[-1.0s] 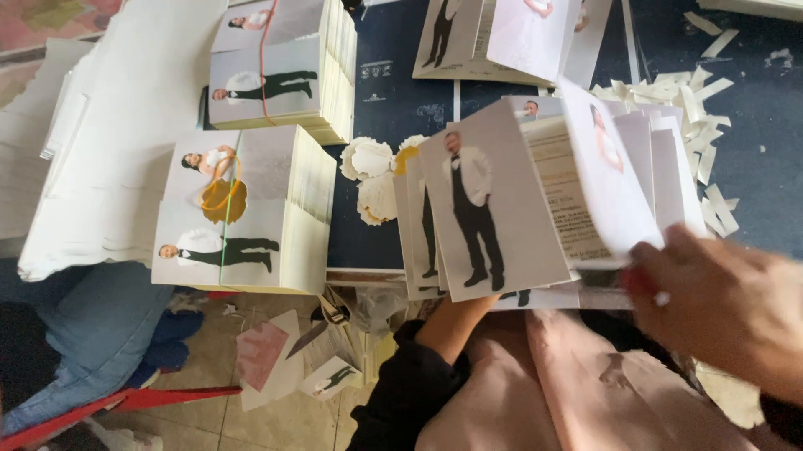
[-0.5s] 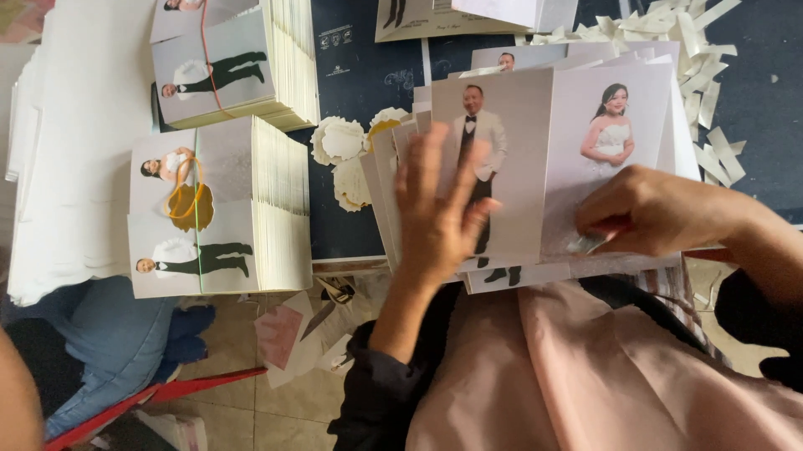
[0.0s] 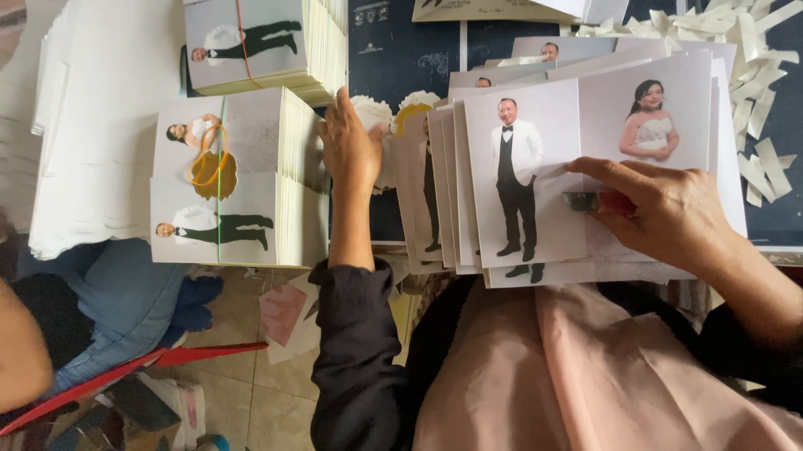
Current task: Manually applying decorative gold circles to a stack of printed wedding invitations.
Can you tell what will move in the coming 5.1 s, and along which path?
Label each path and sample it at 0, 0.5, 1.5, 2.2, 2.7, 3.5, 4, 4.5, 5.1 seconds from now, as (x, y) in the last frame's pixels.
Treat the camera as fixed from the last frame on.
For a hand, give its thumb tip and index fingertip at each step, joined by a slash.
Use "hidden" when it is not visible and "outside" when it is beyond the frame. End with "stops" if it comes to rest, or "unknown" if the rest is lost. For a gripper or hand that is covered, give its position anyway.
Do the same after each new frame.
folded wedding invitation card: (508, 8) (508, 8) (508, 8) (508, 8) (508, 8) (508, 8) (523, 39) (539, 71) (612, 149)
red-handled cutter knife: (600, 202) (604, 199) hidden (574, 198) (663, 160) (631, 164) (670, 105) (722, 28) (657, 243)
scalloped gold circle with white back: hidden (355, 112) (558, 149) (569, 156) (601, 163) (586, 163) (586, 166) (582, 167) hidden
left hand: (381, 125)/(341, 90) (361, 121)/(339, 112) (562, 166)/(554, 177) (570, 175)/(554, 123) (579, 163)/(565, 170) (574, 160)/(548, 176) (567, 157)/(545, 172) (561, 160)/(537, 176) (564, 200)/(552, 136)
right hand: (608, 194)/(577, 165) (584, 204)/(579, 162) (595, 178)/(584, 131) (566, 206)/(593, 147) (623, 161)/(655, 194) (609, 161)/(611, 145) unknown

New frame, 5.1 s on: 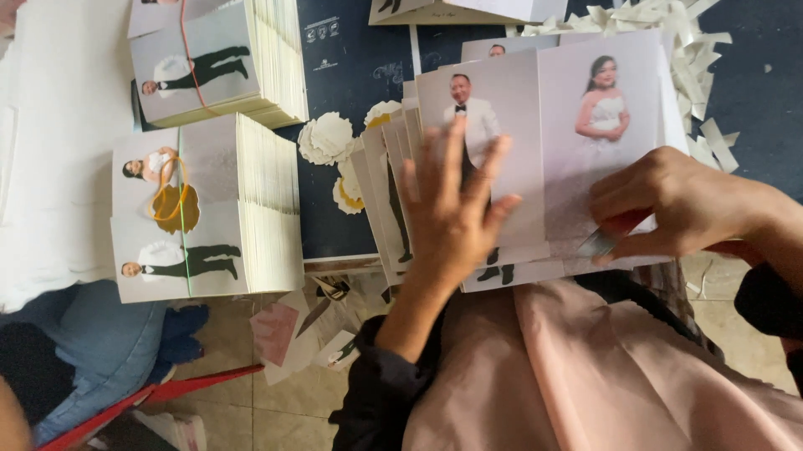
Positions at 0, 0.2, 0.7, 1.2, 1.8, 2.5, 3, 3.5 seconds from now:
red-handled cutter knife: (612, 231) (575, 201) (567, 198) (566, 198) (568, 201) (567, 197) (517, 163) hidden
scalloped gold circle with white back: hidden hidden hidden hidden hidden (414, 147) (516, 140) (528, 155)
left hand: (518, 199)/(500, 138) (505, 207)/(503, 173) (316, 159)/(307, 138) (327, 148)/(359, 106) (358, 99)/(314, 31) (441, 150)/(414, 133) (491, 163)/(514, 151) (502, 168)/(527, 168)
right hand: (595, 261)/(646, 227) (559, 202)/(533, 159) (564, 192)/(532, 159) (572, 183)/(530, 161) (571, 191)/(535, 163) (565, 198)/(535, 156) (525, 185)/(512, 133) (716, 68)/outside

